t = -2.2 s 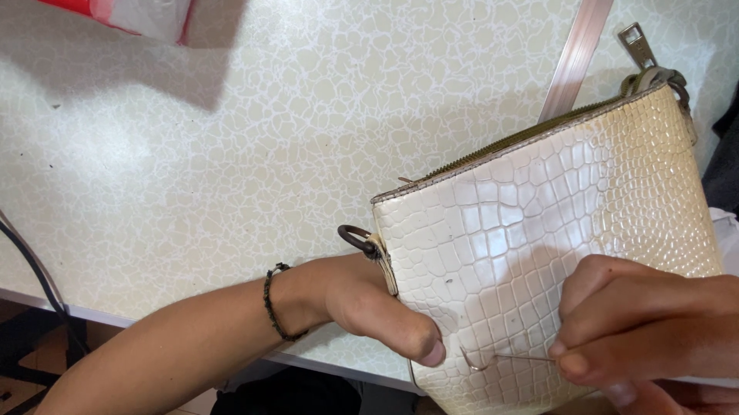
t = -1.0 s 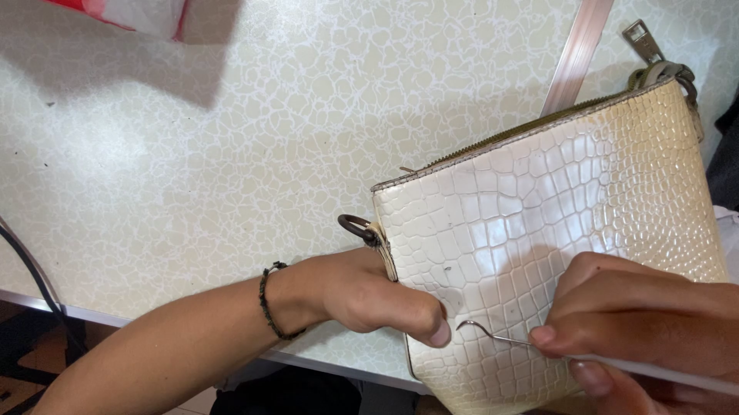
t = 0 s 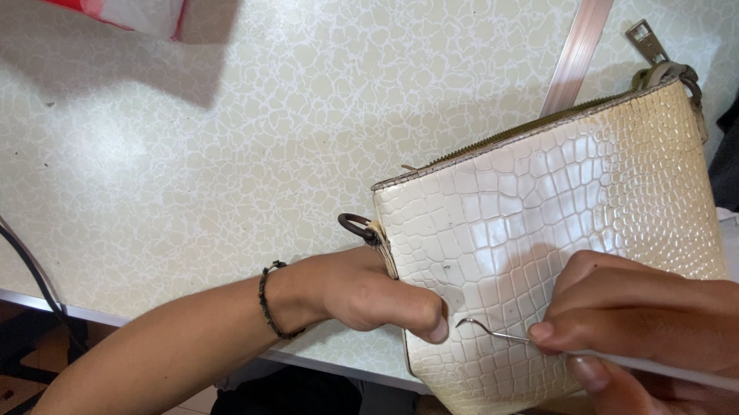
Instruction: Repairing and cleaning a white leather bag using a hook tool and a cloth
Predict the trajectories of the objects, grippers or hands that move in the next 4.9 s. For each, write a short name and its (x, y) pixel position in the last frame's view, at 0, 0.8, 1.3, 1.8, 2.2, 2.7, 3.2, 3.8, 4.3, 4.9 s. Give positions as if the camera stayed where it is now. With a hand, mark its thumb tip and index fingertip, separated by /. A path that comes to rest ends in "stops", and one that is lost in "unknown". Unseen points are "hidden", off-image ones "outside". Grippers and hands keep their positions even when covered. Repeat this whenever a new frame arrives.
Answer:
metal hook tool with white handle: (612, 359) (612, 357) (621, 362) (635, 390) (618, 366) (607, 365) (610, 375) (614, 382) (577, 396) (589, 397)
left hand: (438, 330)/(457, 326) (439, 333)/(460, 330) (440, 336)/(480, 326) (429, 364)/(413, 339) (455, 382)/(491, 364) (455, 364)/(481, 356) (452, 362)/(476, 363) (449, 366)/(486, 357) (451, 359)/(488, 352) (441, 352)/(479, 342)
right hand: (571, 362)/(537, 341) (568, 361)/(533, 341) (579, 364)/(541, 347) (586, 398)/(552, 378) (567, 371)/(531, 345) (560, 370)/(524, 341) (563, 377)/(548, 372) (575, 395)/(549, 379) (510, 381)/(518, 357) (531, 400)/(517, 376)

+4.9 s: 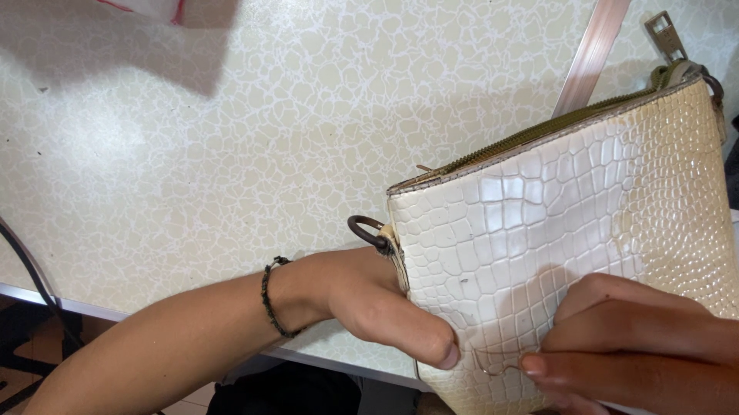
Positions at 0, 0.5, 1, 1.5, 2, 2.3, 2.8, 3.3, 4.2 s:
right hand: (541, 401)/(528, 378) (531, 403)/(521, 370) (531, 406)/(521, 374) (528, 403)/(522, 371) (531, 402)/(519, 367) (528, 402)/(521, 370) (532, 401)/(523, 370) (537, 409)/(521, 363) (542, 408)/(518, 365)

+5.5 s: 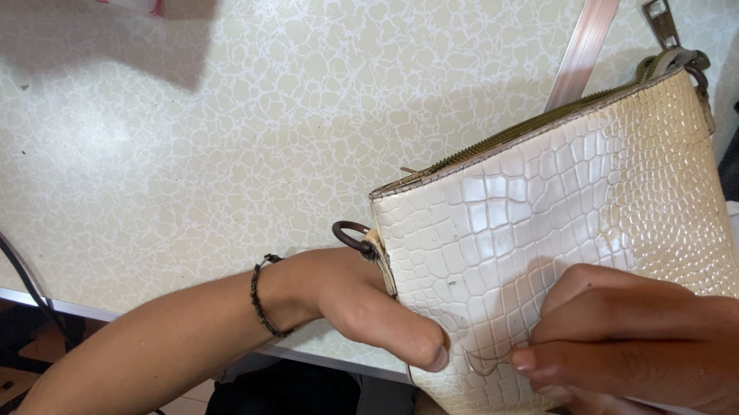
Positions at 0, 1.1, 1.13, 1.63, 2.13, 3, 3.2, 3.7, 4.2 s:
white crocodile-pattern leather bag: (561, 258) (635, 260) (635, 260) (635, 260) (635, 260) (628, 237) (639, 235) (673, 193) (673, 193)
metal hook tool with white handle: (596, 394) outside outside outside outside outside outside (549, 320) (631, 307)
yellow and grey cloth: hidden outside outside outside outside outside outside (539, 174) (576, 193)
left hand: (445, 355)/(491, 350) (452, 278)/(378, 312) (446, 304)/(375, 327) outside (511, 230)/(498, 91) (427, 66)/(569, 127) (441, 81)/(589, 91) (550, 110)/(562, 132) (558, 188)/(540, 186)
right hand: (531, 404)/(516, 365) outside outside outside outside unknown

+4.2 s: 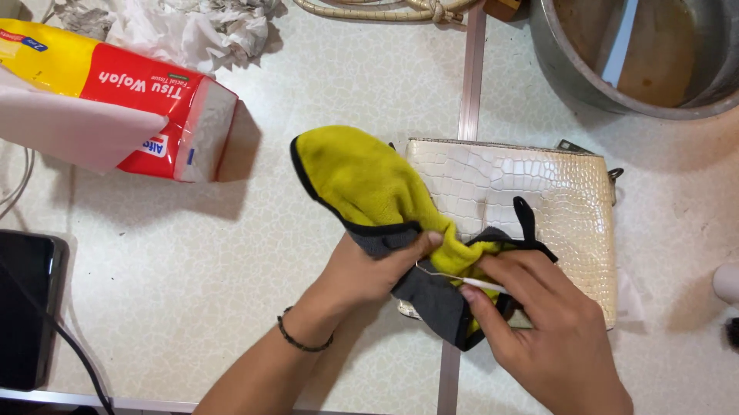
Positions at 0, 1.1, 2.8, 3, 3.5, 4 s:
white crocodile-pattern leather bag: (508, 231) (508, 231) (465, 274) (448, 279) stops
metal hook tool with white handle: (485, 285) (484, 282) hidden (521, 304) (493, 309) (479, 339)
yellow and grey cloth: (416, 228) (425, 232) (527, 215) stops
left hand: (436, 234)/(434, 236) (435, 237)/(439, 244) (405, 223)/(438, 207) (358, 201)/(402, 214) (351, 304)/(427, 281) (392, 280)/(447, 236)
right hand: (474, 290)/(478, 265) (470, 292)/(483, 234) unknown

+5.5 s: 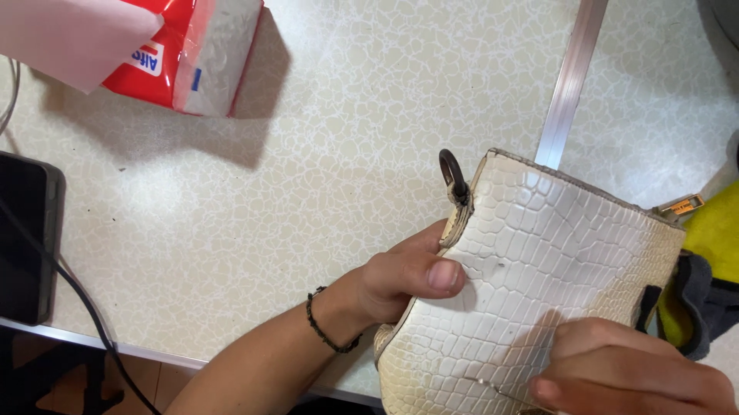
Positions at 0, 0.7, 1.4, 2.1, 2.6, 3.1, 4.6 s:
white crocodile-pattern leather bag: (533, 302) (518, 321) (520, 327) stops
metal hook tool with white handle: (552, 410) (579, 401) (578, 401) (552, 414) (546, 413) (553, 403) (547, 409)
left hand: (454, 281)/(532, 246) (442, 224)/(535, 265) (445, 297)/(532, 299) (445, 299)/(523, 303) (445, 298)/(517, 306) (446, 301)/(517, 307) (445, 294)/(512, 304)
right hand: (562, 413)/(542, 380) outside/(527, 376) (536, 396)/(531, 351) outside/(527, 386) (508, 357)/(506, 325) (580, 383)/(543, 374) (528, 408)/(507, 379)

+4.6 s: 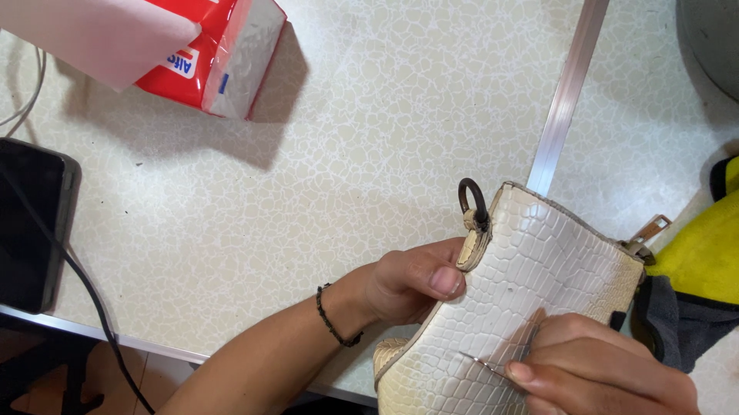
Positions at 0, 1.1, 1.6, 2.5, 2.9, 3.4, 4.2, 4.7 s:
metal hook tool with white handle: (543, 398) (540, 398) (621, 367) (630, 369) (619, 373) stops
left hand: (453, 289)/(513, 301) (453, 289)/(511, 300) (456, 275)/(478, 298) (463, 291)/(490, 310) (464, 289)/(516, 308) stops
right hand: (526, 396)/(506, 371) (531, 387)/(505, 371) (572, 374)/(560, 360) (604, 382)/(586, 363) (586, 381)/(567, 359) (591, 382)/(566, 359) stops

